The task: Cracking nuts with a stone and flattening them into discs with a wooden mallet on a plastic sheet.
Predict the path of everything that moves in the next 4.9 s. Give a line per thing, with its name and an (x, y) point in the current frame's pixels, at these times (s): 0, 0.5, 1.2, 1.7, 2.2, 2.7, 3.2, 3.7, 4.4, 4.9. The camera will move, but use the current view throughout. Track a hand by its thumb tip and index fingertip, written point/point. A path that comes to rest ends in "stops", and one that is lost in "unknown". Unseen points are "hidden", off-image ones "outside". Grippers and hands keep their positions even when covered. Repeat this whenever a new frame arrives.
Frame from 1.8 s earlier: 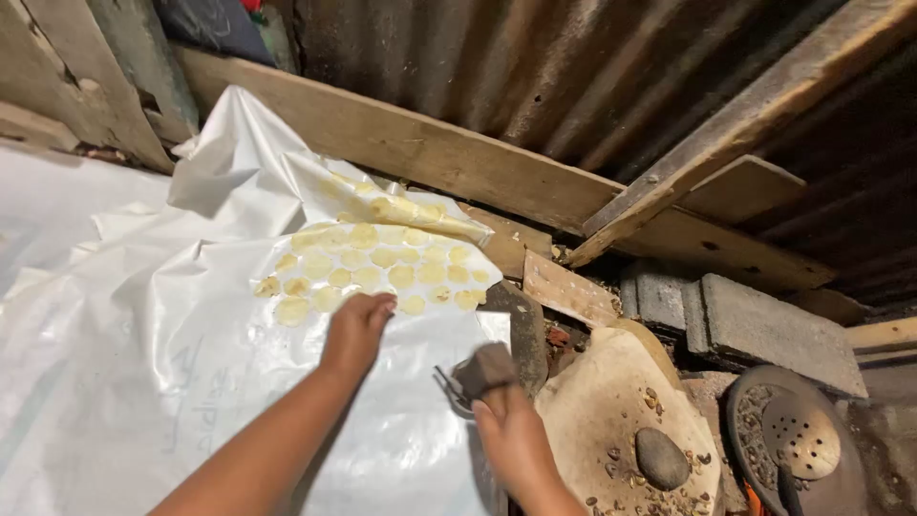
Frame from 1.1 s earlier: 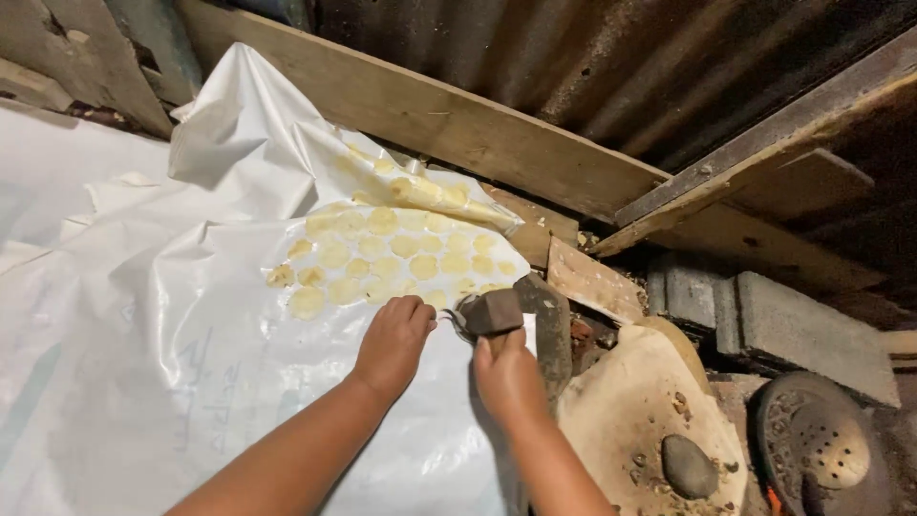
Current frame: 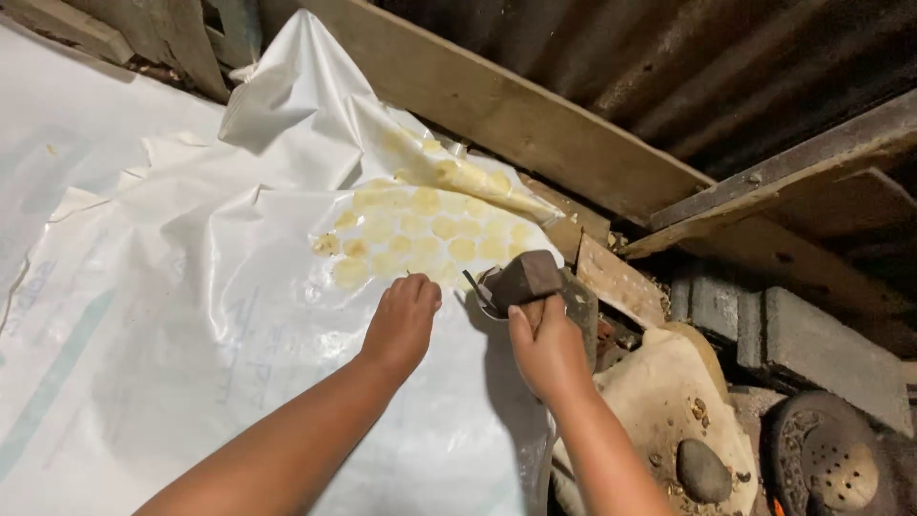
square-headed mallet with wooden handle: (523, 285) (498, 306) (485, 283) (478, 282) (507, 280) (456, 290) (462, 272) (420, 263) (412, 271) (430, 337)
white plastic sheet with flattened discs: (330, 287) (327, 300) (323, 315) (306, 306) (306, 306) (306, 306) (306, 306) (291, 308) (295, 309) (307, 291)
left hand: (438, 300)/(437, 300) (434, 304)/(428, 301) (423, 318)/(409, 313) (358, 354)/(369, 333) (407, 309)/(422, 297) (373, 335)/(386, 326) (362, 307)/(369, 266) (329, 304)/(344, 281) (326, 308)/(344, 296) (326, 315)/(334, 295)
right hand: (517, 313)/(550, 300) (486, 334)/(515, 324) (472, 316)/(500, 322) (472, 317)/(497, 307) (482, 319)/(490, 302) (448, 322)/(482, 301) (442, 311)/(454, 312) (412, 299)/(443, 293) (409, 298)/(438, 299) (429, 372)/(458, 351)

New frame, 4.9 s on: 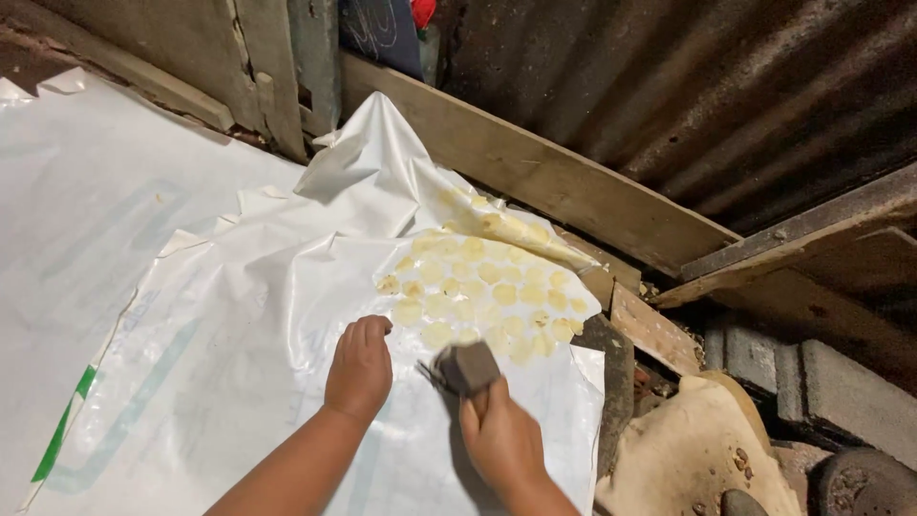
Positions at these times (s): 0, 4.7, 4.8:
square-headed mallet with wooden handle: (470, 373) outside outside
right hand: (468, 406)/(495, 388) outside outside

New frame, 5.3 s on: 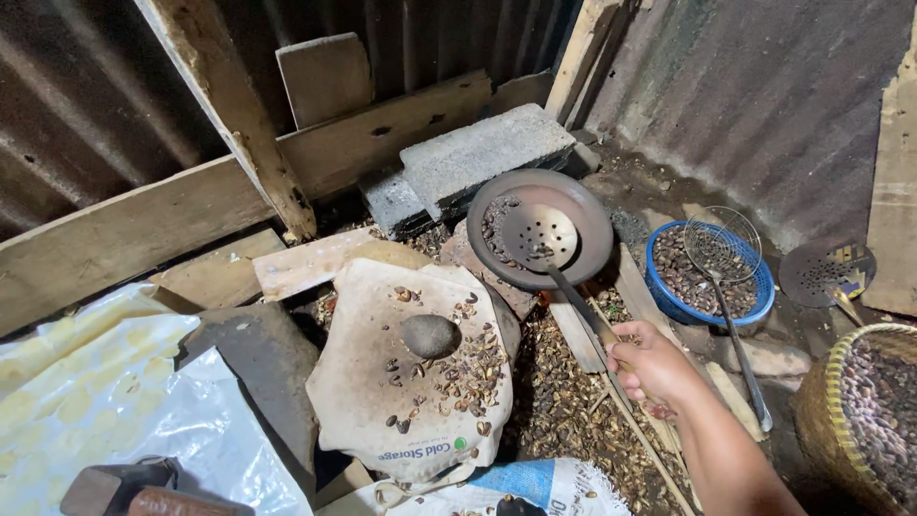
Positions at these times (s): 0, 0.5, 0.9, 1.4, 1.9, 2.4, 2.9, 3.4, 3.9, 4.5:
round grey stone: (428, 335) (428, 335) (428, 335) (428, 335) (428, 335) (431, 409) (426, 385) (429, 379) (427, 371) (411, 374)
perforated metal ladle with wooden handle: (566, 288) (568, 281) (568, 287) (527, 293) (563, 263) (560, 275) stops
right hand: (617, 351)/(617, 332) (622, 334)/(624, 318) (619, 347)/(618, 328) (629, 401)/(616, 366) (582, 310)/(579, 288) (436, 432)/(413, 380) (426, 399)/(421, 365) (429, 390)/(419, 359) (417, 379)/(417, 348) (404, 388)/(394, 355)

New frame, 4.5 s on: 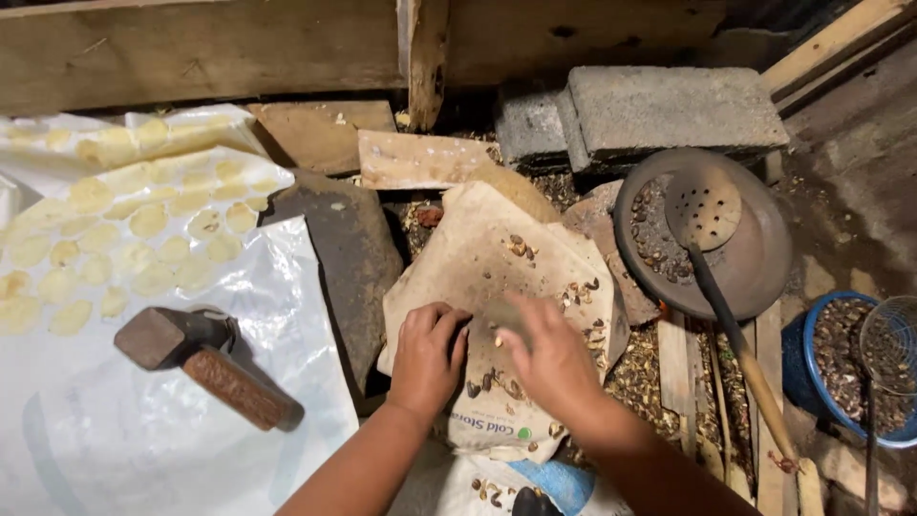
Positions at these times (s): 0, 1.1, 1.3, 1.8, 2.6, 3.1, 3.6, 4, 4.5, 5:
square-headed mallet with wooden handle: (196, 354) (196, 354) (196, 354) (196, 354) (196, 354) (196, 354) (196, 354) (196, 354) (196, 354) (198, 312)
round grey stone: (513, 321) (489, 329) (472, 325) (480, 328) (492, 288) (528, 262) stops
handful of pale shelled nut kernels: (499, 341) (499, 341) (499, 341) (499, 341) (499, 341) (499, 341) (540, 344) (499, 345) (336, 354) hidden
left hand: (466, 332)/(468, 314) (463, 332)/(453, 326) (449, 331)/(444, 312) (445, 334)/(426, 298) (445, 333)/(432, 287) (452, 329)/(456, 316) (432, 305)/(441, 302) (447, 321)/(453, 327) (416, 258)/(420, 270) (87, 304)/(122, 284)
right hand: (505, 333)/(506, 294) (486, 342)/(485, 307) (471, 341)/(467, 304) (474, 337)/(473, 298) (487, 314)/(467, 281) (513, 343)/(518, 334) (519, 347)/(510, 335) (484, 352)/(490, 344) (514, 335)/(513, 288) (237, 341)/(256, 316)

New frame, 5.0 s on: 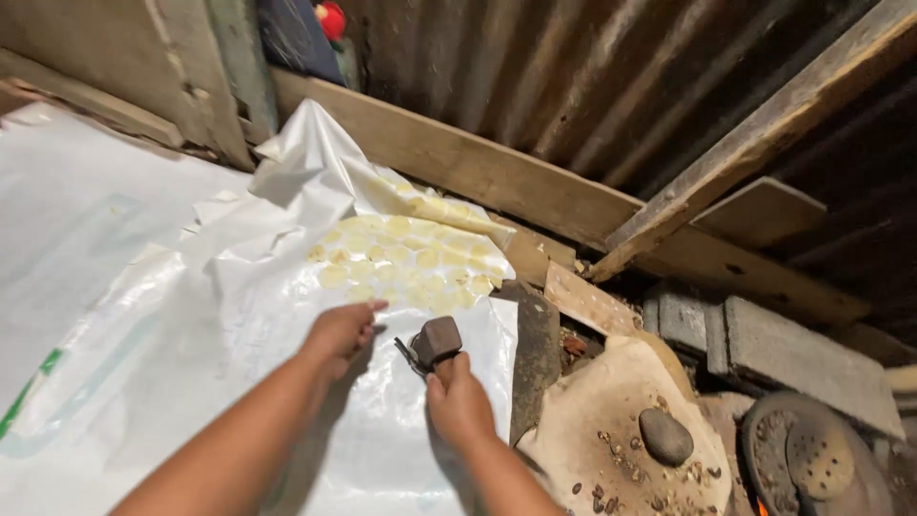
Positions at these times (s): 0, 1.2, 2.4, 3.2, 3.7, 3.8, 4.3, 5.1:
square-headed mallet with wooden handle: (437, 348) (478, 301) (447, 299) (428, 311) (405, 299) (418, 282) (422, 254) (378, 280)
white plastic sheet with flattened discs: (308, 330) (310, 304) (301, 311) (294, 314) (290, 311) (280, 308) stops
left hand: (369, 306)/(386, 302) (426, 330)/(423, 328) (407, 333)/(402, 331) (376, 332)/(383, 315) (367, 337)/(358, 311) (379, 341)/(377, 319) (354, 314)/(362, 275) (313, 337)/(315, 326)
right hand: (437, 380)/(452, 369) (477, 334)/(493, 330) (451, 330)/(467, 323) (432, 338)/(453, 332) (413, 332)/(435, 328) (421, 314)/(444, 303) (414, 306)/(428, 287) (385, 314)/(409, 301)

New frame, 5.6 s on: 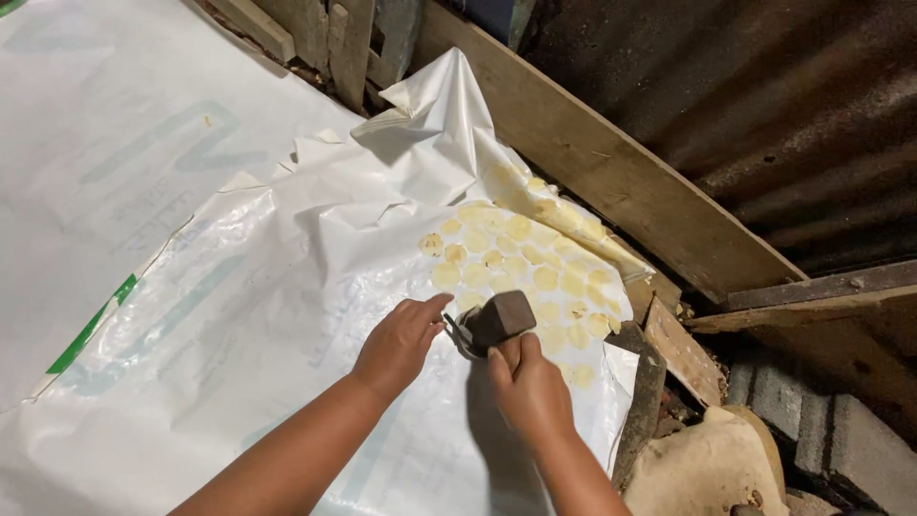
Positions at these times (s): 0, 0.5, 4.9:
square-headed mallet with wooden handle: (499, 324) (474, 317) hidden
white plastic sheet with flattened discs: (394, 301) (396, 312) (697, 352)
left hand: (435, 330)/(447, 299) (390, 316)/(405, 277) unknown
right hand: (498, 357)/(519, 354) (472, 345)/(498, 343) outside

